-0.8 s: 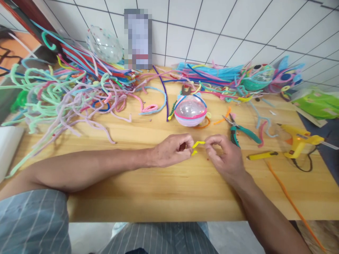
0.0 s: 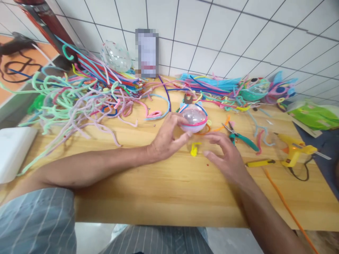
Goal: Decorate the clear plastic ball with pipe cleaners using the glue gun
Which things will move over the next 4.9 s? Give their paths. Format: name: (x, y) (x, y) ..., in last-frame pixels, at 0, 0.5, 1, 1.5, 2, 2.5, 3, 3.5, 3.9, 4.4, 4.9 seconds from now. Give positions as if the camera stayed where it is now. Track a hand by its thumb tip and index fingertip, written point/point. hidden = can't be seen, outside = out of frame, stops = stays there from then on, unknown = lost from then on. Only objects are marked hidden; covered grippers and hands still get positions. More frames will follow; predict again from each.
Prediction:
clear plastic ball with blue ears: (193, 118) (202, 130) (197, 132) (192, 130) (194, 129) (196, 132) stops
short yellow pipe cleaner: (194, 150) (194, 150) (194, 150) (191, 152) (194, 150) (199, 147) (201, 140) stops
left hand: (190, 132)/(187, 124) (194, 146)/(194, 124) (198, 149)/(202, 123) (195, 143)/(195, 120) (195, 144)/(197, 117) (193, 145)/(202, 122) (195, 146)/(203, 124) (195, 147)/(203, 126) (197, 148)/(204, 126) (194, 144)/(202, 129) (195, 145)/(203, 127)
right hand: (204, 148)/(205, 138) (205, 136)/(207, 122) (202, 140)/(204, 123) (194, 151)/(196, 147) (198, 151)/(199, 154) (204, 146)/(206, 148) (207, 139)/(210, 142) (206, 141)/(209, 143) (205, 140)/(209, 143) (204, 142)/(207, 143) (206, 143)/(208, 144)

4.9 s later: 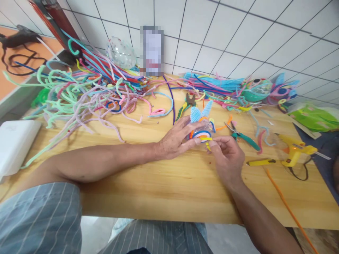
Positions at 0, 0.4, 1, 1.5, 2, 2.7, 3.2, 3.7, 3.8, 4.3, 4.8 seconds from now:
clear plastic ball with blue ears: (201, 132) (196, 128) (192, 122) (192, 122) (192, 122) (192, 122) (193, 121) (190, 132) (190, 133) stops
short yellow pipe cleaner: (207, 140) (212, 142) (209, 149) (205, 154) (202, 155) (212, 156) (220, 124) (211, 127) (208, 128) (206, 129) (206, 131)
left hand: (199, 142)/(207, 125) (189, 129)/(188, 123) (205, 159)/(205, 150) (194, 154)/(191, 159) (196, 158)/(195, 161) (199, 157)/(197, 162) (200, 133)/(199, 118) (192, 146)/(194, 129) (192, 147)/(194, 130) (190, 150)/(194, 137) (190, 149)/(201, 137)
right hand: (209, 141)/(212, 142) (214, 142)/(217, 144) (210, 147)/(210, 148) (213, 153)/(208, 155) (204, 155)/(202, 158) (217, 151)/(215, 146) (220, 128)/(217, 133) (208, 130)/(209, 134) (206, 131)/(207, 134) (203, 132)/(204, 136) (203, 134)/(202, 133)

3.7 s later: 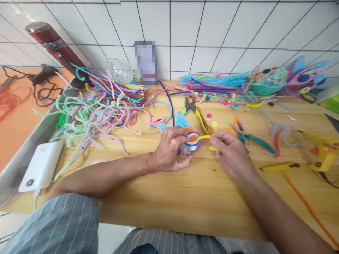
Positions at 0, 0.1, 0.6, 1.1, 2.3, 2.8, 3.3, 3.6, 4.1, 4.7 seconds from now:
clear plastic ball with blue ears: (188, 141) (188, 142) (188, 143) (188, 144) (190, 146) (191, 145) (192, 134) (191, 121) stops
short yellow pipe cleaner: (206, 138) (202, 139) (199, 141) (198, 143) (199, 146) (209, 145) (206, 150) (200, 158) (203, 158) (200, 157)
left hand: (191, 155)/(190, 140) (191, 156)/(190, 141) (191, 158)/(194, 146) (191, 158)/(198, 147) (194, 161)/(196, 149) (194, 161)/(196, 150) (194, 147)/(198, 135) (200, 163)/(201, 160) (195, 159)/(195, 163) (194, 156)/(196, 159)
right hand: (206, 139)/(210, 141) (204, 139)/(208, 141) (201, 141)/(204, 144) (202, 143)/(201, 141) (205, 147)/(205, 150) (212, 146)/(214, 149) (210, 150)/(211, 153) (207, 157)/(208, 163) (209, 162)/(206, 160) (202, 161)/(201, 161)

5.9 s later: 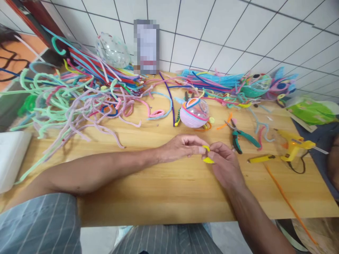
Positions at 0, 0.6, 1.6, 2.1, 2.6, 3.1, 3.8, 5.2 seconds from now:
short yellow pipe cleaner: (207, 152) (206, 158) (209, 151) (210, 154) (217, 162) (222, 179) (209, 147) (208, 157)
teal-handled pliers: (238, 134) (238, 134) (236, 140) (253, 135) (246, 149) (221, 169) (234, 174) (216, 169)
orange pipe cleaner: (225, 125) (225, 125) (225, 125) (234, 129) (225, 133) (202, 138) (218, 141) (212, 143)
left hand: (209, 153)/(209, 149) (204, 156)/(201, 158) (205, 153)/(199, 151) (203, 154)/(200, 155) (213, 165)/(204, 160) (220, 176)/(209, 174) (206, 150)/(202, 152) (203, 159)/(202, 160)
right hand: (206, 152)/(210, 151) (204, 156)/(209, 154) (248, 140)/(250, 134) (258, 138)/(259, 139) (238, 153)/(227, 155) (233, 167)/(198, 164) (241, 207)/(223, 171) (219, 192)/(213, 168)

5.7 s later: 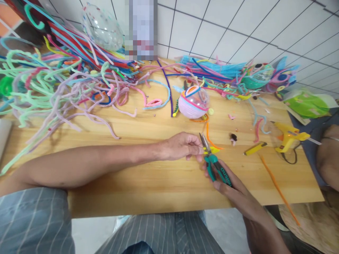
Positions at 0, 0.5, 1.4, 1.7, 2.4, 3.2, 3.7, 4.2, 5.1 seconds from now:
short yellow pipe cleaner: (206, 150) (206, 151) (203, 148) (200, 140) (202, 141) (208, 139) (212, 144) (210, 144) (209, 144)
teal-handled pliers: (213, 161) (214, 161) (244, 145) (254, 132) (238, 143) (219, 157) (214, 159) stops
orange pipe cleaner: (208, 135) (208, 133) (232, 132) (229, 104) (222, 114) (213, 128) (210, 126) (210, 124) (210, 123)
bent yellow pipe cleaner piece: hidden hidden (235, 138) (246, 99) (221, 128) stops
left hand: (205, 153)/(201, 153) (204, 153)/(202, 154) (201, 152)/(199, 151) (202, 144)/(196, 140) (202, 140)/(198, 139) (212, 139)/(200, 141) (217, 144)/(203, 146) (216, 145)/(202, 146) (214, 144)/(202, 147)
right hand: (215, 180)/(210, 159) (210, 173)/(206, 164) (243, 158)/(234, 144) (265, 145)/(244, 135) unknown

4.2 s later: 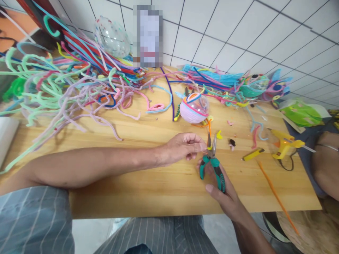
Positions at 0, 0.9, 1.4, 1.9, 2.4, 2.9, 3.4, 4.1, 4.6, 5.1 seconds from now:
clear plastic ball with blue ears: (194, 108) (194, 108) (194, 108) (194, 108) (194, 108) (194, 108) (194, 108) (194, 108) (194, 108) (200, 120)
short yellow pipe cleaner: (209, 148) (209, 148) (207, 139) (206, 145) (204, 145) (201, 143) (198, 145) (200, 143) (207, 133) (215, 122)
teal-handled pliers: (211, 162) (212, 162) (246, 153) (241, 124) stops
orange pipe cleaner: (210, 129) (210, 129) (209, 136) (217, 126) stops
left hand: (215, 149)/(202, 150) (214, 148)/(202, 150) (207, 140)/(197, 142) (205, 145)/(196, 146) (202, 144)/(196, 145) (202, 144)/(200, 143) (196, 145)/(192, 149) (196, 144)/(194, 148) (191, 112)/(184, 101) (199, 135)/(202, 108)
right hand: (205, 183)/(205, 159) (204, 175)/(200, 164) (241, 167)/(238, 155) (234, 129)/(243, 123) (210, 145)/(209, 147) (204, 143)/(202, 145) (202, 145)/(200, 148) (202, 142)/(201, 145) (213, 107)/(213, 113) (215, 120)/(214, 124)

